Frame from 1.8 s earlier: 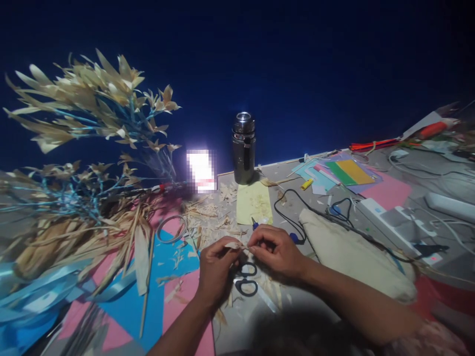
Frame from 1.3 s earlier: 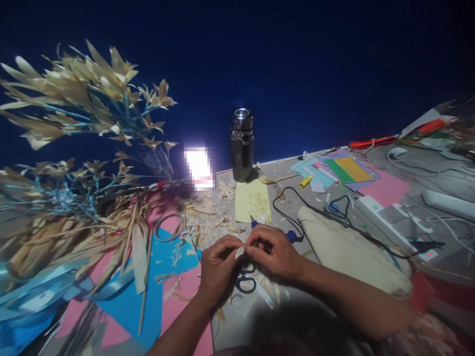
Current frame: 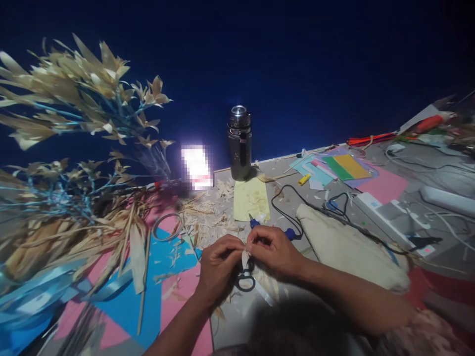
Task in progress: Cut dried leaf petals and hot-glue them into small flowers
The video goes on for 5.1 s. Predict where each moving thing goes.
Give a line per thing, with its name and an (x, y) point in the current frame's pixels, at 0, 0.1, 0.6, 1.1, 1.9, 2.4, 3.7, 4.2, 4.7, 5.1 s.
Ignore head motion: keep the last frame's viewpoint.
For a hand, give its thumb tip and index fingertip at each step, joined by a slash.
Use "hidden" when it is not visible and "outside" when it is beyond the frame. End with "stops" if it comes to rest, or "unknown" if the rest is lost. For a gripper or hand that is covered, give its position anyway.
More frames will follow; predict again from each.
small dried leaf petal piece: (245, 257) (247, 258) (228, 239) (220, 238) hidden hidden hidden hidden hidden (227, 232)
left hand: (242, 249)/(246, 254) (242, 250)/(246, 255) (236, 240)/(232, 242) (229, 236)/(223, 241) (220, 233)/(218, 239) (213, 234)/(210, 246) (204, 229)/(203, 239) (201, 230)/(201, 239) (225, 232)/(219, 235) (230, 233)/(224, 236)
right hand: (248, 249)/(249, 252) (249, 248)/(249, 253) (251, 231)/(255, 231) (249, 232)/(250, 234) (242, 267)/(243, 264) (250, 202)/(252, 209) (226, 178)/(226, 181) (223, 178)/(218, 178) (237, 229)/(228, 226) (241, 242)/(228, 235)

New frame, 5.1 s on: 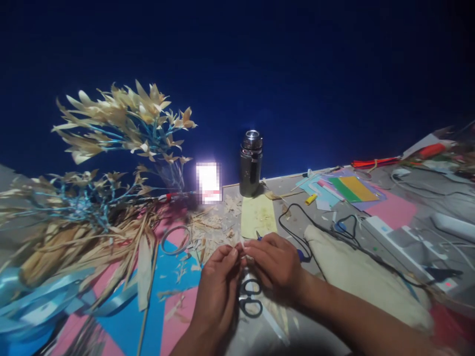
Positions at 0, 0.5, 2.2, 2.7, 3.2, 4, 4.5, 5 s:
blue hot glue gun: (286, 249) (286, 249) (275, 233) (276, 253) (274, 247) (275, 249) stops
small dried leaf petal piece: (239, 248) (243, 249) hidden hidden (227, 239) (230, 239) stops
left hand: (243, 250)/(235, 252) (246, 246)/(238, 250) (226, 234)/(220, 243) (225, 235)/(221, 245) (232, 238)/(224, 244) (235, 240)/(228, 245) stops
right hand: (252, 259)/(240, 252) (253, 252)/(246, 252) (282, 243)/(274, 236) (272, 271)/(282, 262) (266, 263)/(278, 259) (268, 266)/(278, 263) stops

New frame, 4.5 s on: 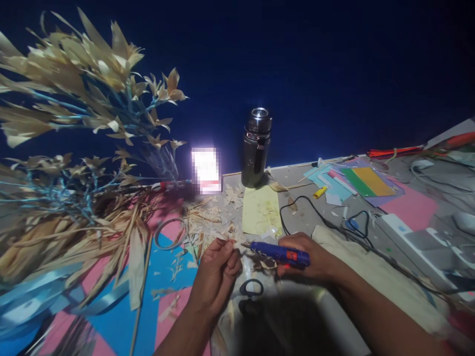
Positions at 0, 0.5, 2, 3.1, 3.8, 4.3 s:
blue hot glue gun: (282, 254) (284, 253) (282, 256) (282, 256) (282, 252) (277, 231)
small dried leaf petal piece: (230, 240) (231, 241) (235, 246) (237, 246) (237, 245) (246, 250)
left hand: (236, 242)/(229, 246) (236, 244)/(230, 246) (238, 246)/(229, 247) (240, 245)/(231, 248) (238, 243)/(228, 248) (248, 250)/(238, 247)
right hand: (273, 275)/(287, 268) (275, 274)/(288, 267) (273, 278)/(289, 269) (273, 280)/(288, 268) (272, 274)/(291, 264) (283, 260)/(269, 241)

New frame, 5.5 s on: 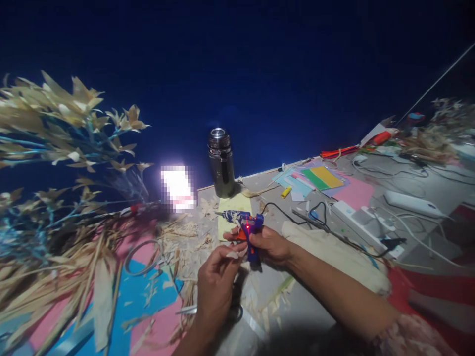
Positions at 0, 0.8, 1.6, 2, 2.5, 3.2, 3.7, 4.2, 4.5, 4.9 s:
blue hot glue gun: (245, 223) (250, 229) (241, 229) (233, 232) (227, 228) (216, 228) (215, 230) (214, 231) (214, 230) (219, 232)
small dried leaf petal piece: (232, 254) (230, 251) (230, 259) (228, 266) (229, 260) (220, 260) hidden hidden hidden hidden
long thin wooden stick: hidden hidden hidden hidden hidden (296, 178) (288, 219) (284, 222) (287, 225) (288, 230)
left hand: (246, 254)/(237, 260) (243, 257)/(236, 256) (246, 258)/(238, 263) (242, 257)/(234, 266) (241, 254)/(238, 264) (231, 254)/(228, 263) (229, 260)/(236, 267) (226, 261)/(235, 266) (228, 262)/(237, 267) (232, 266)/(244, 272)
right hand: (250, 238)/(234, 233) (246, 241)/(240, 234) (268, 198)/(271, 201) (275, 171)/(280, 169) (277, 171)/(282, 170) (293, 171)/(290, 175) (279, 219)/(276, 220) (281, 220)/(278, 221) (281, 226)/(278, 227) (279, 229)/(275, 231)

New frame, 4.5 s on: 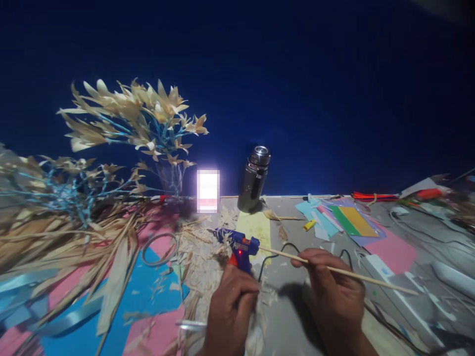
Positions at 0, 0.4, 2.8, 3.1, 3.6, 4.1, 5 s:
blue hot glue gun: (240, 244) (244, 248) (244, 249) (230, 240) (259, 249) (275, 235) (264, 258)
long thin wooden stick: (335, 269) (335, 274) (316, 271) (328, 265) (289, 213) stops
left hand: (249, 285)/(259, 295) (252, 291)/(266, 303) (256, 294)/(265, 301) (238, 278)/(249, 286) (256, 293)/(268, 305) (225, 257)/(218, 261) (215, 248)/(206, 248)
right hand: (316, 264)/(313, 264) (311, 267)/(307, 268) (304, 266)/(302, 260) (315, 250)/(310, 247) (258, 269)/(245, 262) (282, 242)/(272, 250) (276, 272)/(266, 287)

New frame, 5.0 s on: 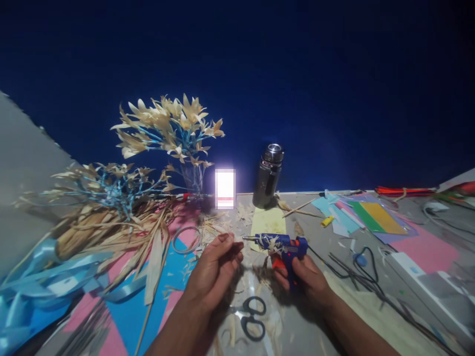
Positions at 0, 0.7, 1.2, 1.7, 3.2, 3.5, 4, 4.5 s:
blue hot glue gun: (281, 248) (282, 251) (285, 250) (283, 250) hidden hidden (274, 283) hidden
small dried leaf petal piece: (235, 240) hidden hidden (229, 246) (246, 257) (249, 256) (259, 256) (257, 256)
right hand: (292, 260)/(283, 274) (291, 267)/(280, 271) (290, 265)/(279, 277) (287, 258)/(278, 246) (254, 257)/(252, 263) (256, 256)/(256, 263) (259, 243)/(261, 247) (257, 246)/(259, 251)

